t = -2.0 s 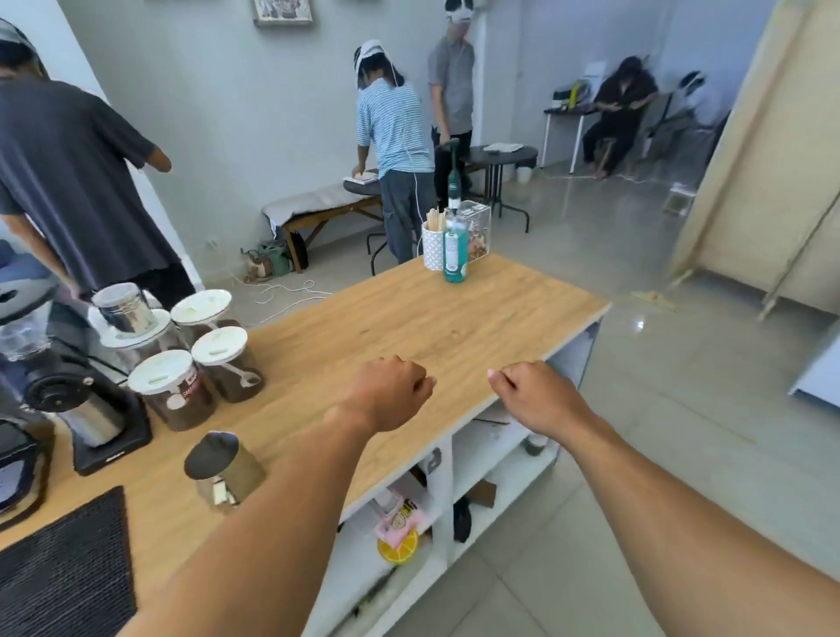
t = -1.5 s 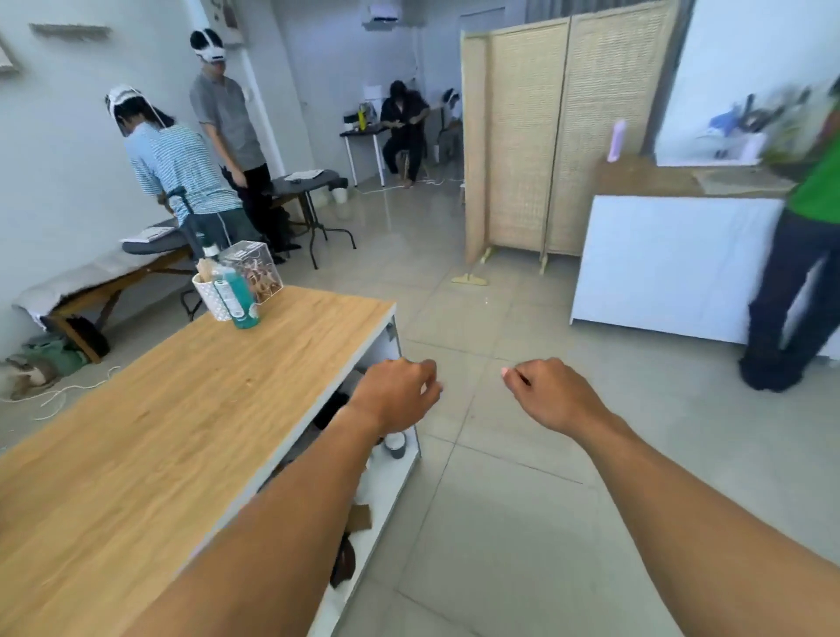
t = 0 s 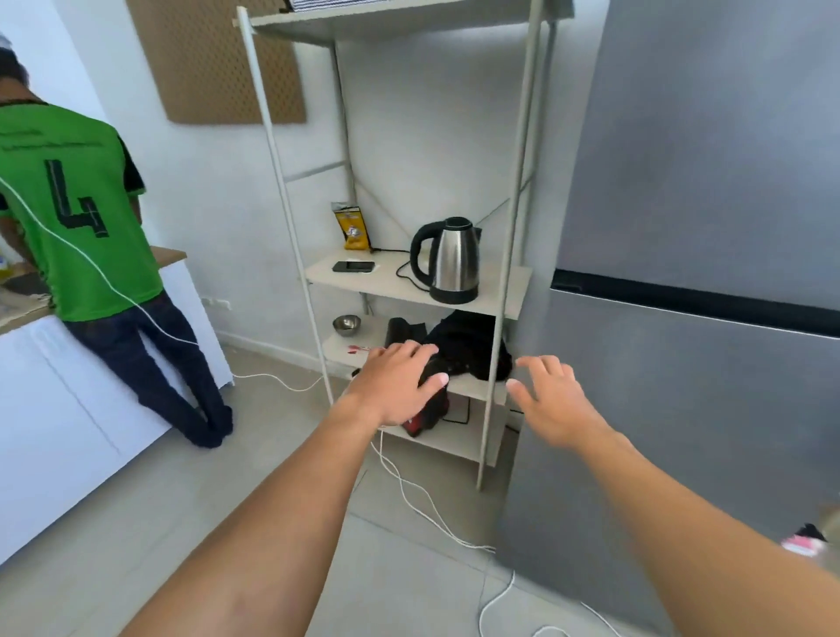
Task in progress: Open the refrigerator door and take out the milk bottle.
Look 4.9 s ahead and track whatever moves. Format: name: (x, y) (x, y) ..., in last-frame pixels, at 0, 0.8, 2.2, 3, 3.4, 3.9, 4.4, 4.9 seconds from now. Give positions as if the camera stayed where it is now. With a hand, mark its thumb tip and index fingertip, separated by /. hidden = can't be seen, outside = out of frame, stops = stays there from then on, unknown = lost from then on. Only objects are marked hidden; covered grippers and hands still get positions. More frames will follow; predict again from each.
grey lower refrigerator door: (669, 460) (669, 460) (678, 449) (657, 458) (662, 471) (706, 502) (781, 581) outside
left hand: (443, 372)/(436, 345) (627, 273)/(644, 244) (642, 248)/(676, 221) (638, 248)/(671, 218) (633, 277)/(659, 244) (680, 370)/(713, 350) (802, 494)/outside outside
right hand: (513, 379)/(519, 360) (640, 321)/(648, 300) (618, 300)/(617, 293) (638, 342)/(625, 325) (653, 370)/(646, 356) (723, 405)/(761, 387) outside outside

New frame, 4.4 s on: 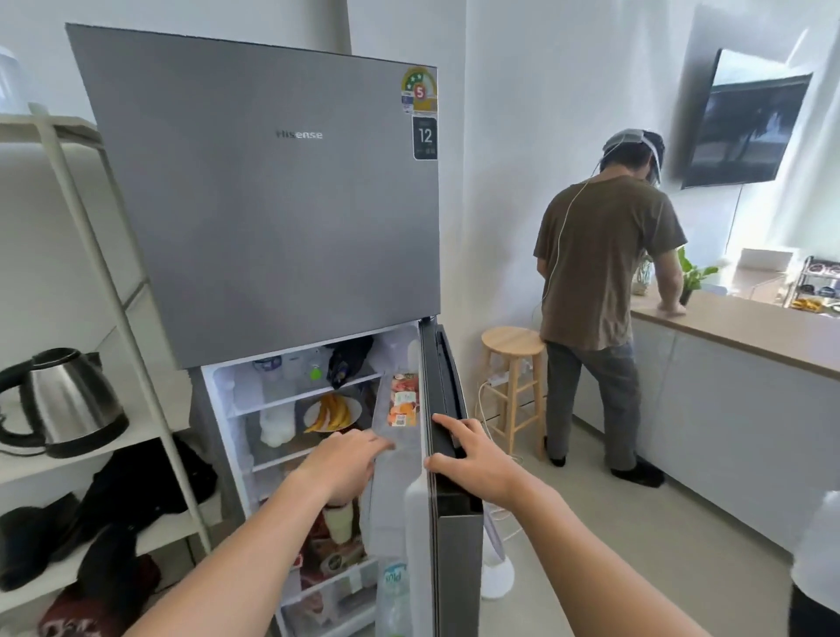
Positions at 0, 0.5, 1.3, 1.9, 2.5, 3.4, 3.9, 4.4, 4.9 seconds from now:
grey lower refrigerator door: (427, 506) (498, 513) (529, 513) (529, 478) stops
white plastic milk bottle: hidden hidden hidden hidden hidden (490, 599) (490, 599) (483, 599) (440, 591)
small white bottle cap: hidden hidden hidden hidden hidden hidden hidden (474, 584) (434, 562)
left hand: (371, 453)/(398, 435) (469, 500)/(478, 498) (573, 491)/(564, 485) (512, 524)/(504, 475) (470, 598)/(459, 572) (498, 624)/(490, 616) (518, 623)/(512, 623) (489, 604)/(492, 612) (448, 583)/(451, 599)
right hand: (422, 454)/(433, 410) (564, 441)/(545, 406) (635, 438)/(636, 396) (587, 467)/(587, 474) (519, 551)/(515, 535) (488, 554)/(478, 523) (486, 558)/(477, 522) (483, 561)/(476, 525) (489, 568)/(479, 526)

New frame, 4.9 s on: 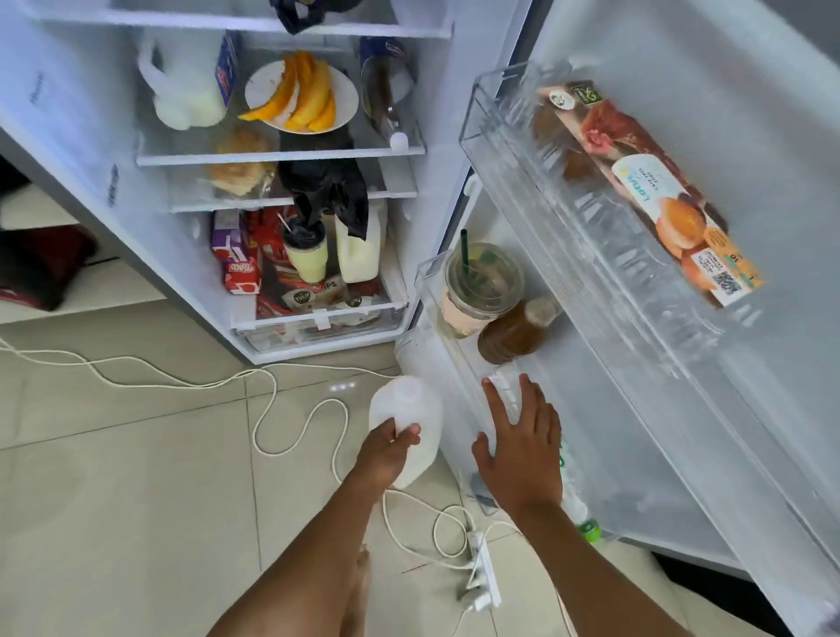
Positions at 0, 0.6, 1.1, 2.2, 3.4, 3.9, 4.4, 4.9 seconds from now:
grey lower refrigerator door: (610, 348) (610, 348) (610, 348) (569, 469) (303, 321) (244, 208) (254, 126) (205, 36)
white plastic milk bottle: (406, 431) (356, 441) (330, 535) hidden hidden hidden hidden hidden
small white bottle cap: (408, 390) (341, 364) (340, 343) hidden hidden hidden hidden hidden
left hand: (420, 425)/(417, 443) (360, 403)/(354, 428) (379, 454)/(345, 436) unknown
right hand: (486, 441)/(494, 383) (436, 451)/(450, 404) (588, 558)/(567, 527) unknown

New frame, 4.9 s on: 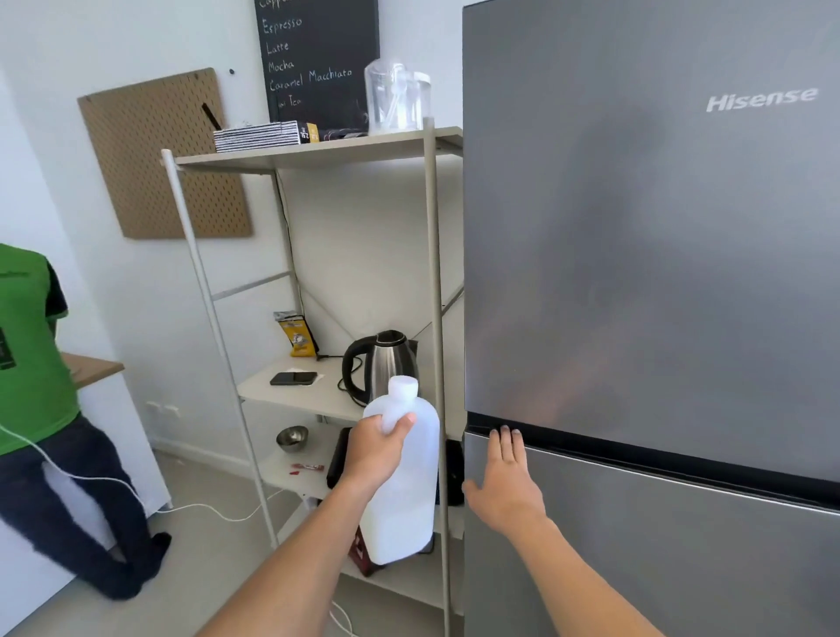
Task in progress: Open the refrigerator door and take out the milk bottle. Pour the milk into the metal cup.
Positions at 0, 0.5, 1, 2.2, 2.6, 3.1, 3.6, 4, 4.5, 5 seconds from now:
grey lower refrigerator door: (650, 552) (568, 522) (568, 522) hidden hidden hidden hidden hidden hidden hidden
white plastic milk bottle: (399, 473) (340, 518) outside hidden hidden hidden hidden hidden hidden hidden
small white bottle cap: (403, 386) (333, 432) (104, 559) hidden hidden hidden hidden hidden hidden hidden
left hand: (408, 415)/(395, 445) (340, 460)/(334, 496) (117, 606)/outside unknown
right hand: (472, 472)/(499, 423) (347, 551)/(363, 516) outside unknown

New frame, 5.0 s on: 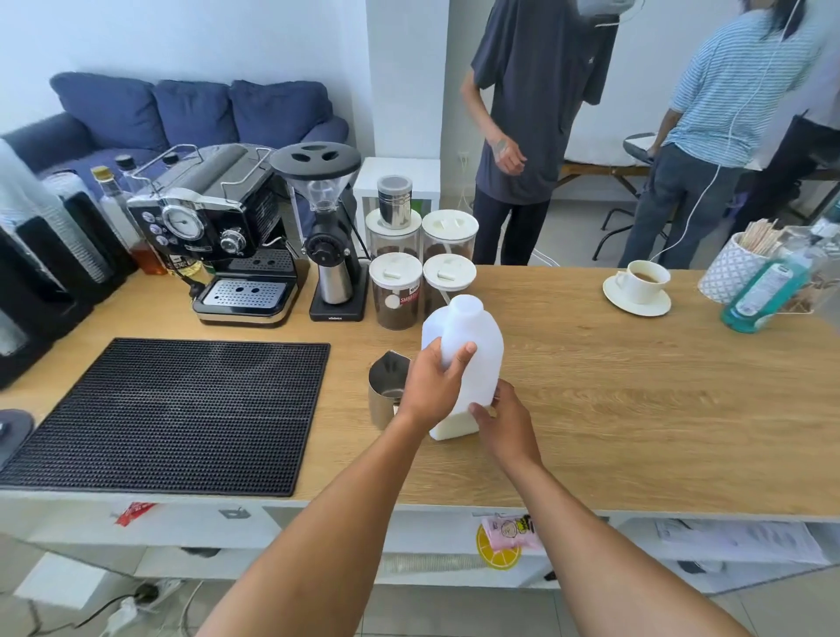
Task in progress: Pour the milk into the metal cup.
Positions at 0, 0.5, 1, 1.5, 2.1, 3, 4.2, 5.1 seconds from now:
white plastic milk bottle: (462, 369) (462, 368) (461, 369) (462, 367) (465, 366) (468, 363) (434, 357) (453, 388)
small white bottle cap: (466, 307) (465, 305) (465, 306) (464, 304) (523, 387) (508, 445) stops
left hand: (471, 344)/(460, 366) (472, 342)/(455, 370) (467, 347)/(455, 376) (467, 348)/(454, 375) (466, 347)/(458, 375) (411, 414)/(387, 414) (364, 405)/(355, 429) (360, 404)/(344, 430)
right hand: (475, 404)/(481, 384) (483, 285)/(475, 293) (449, 312)/(463, 300) (454, 314)/(445, 279) (511, 384)/(530, 380) (463, 423)/(474, 396) (453, 309)/(453, 343) (406, 358)/(458, 369)

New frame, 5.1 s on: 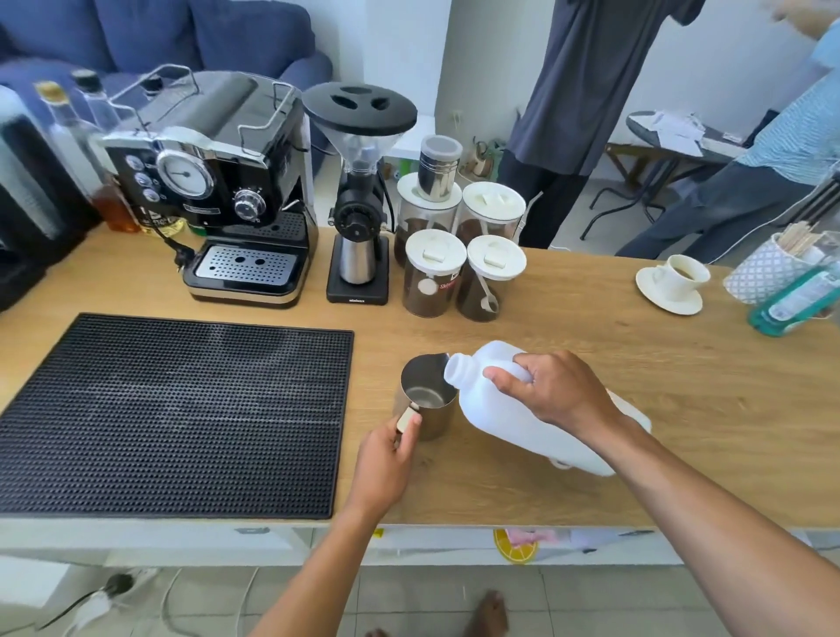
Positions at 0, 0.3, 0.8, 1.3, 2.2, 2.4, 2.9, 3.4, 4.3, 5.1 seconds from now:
white plastic milk bottle: (545, 410) (549, 399) (552, 386) stops
right hand: (489, 371)/(547, 387) (480, 371)/(535, 382) (472, 369)/(526, 379) (468, 367)/(526, 372) stops

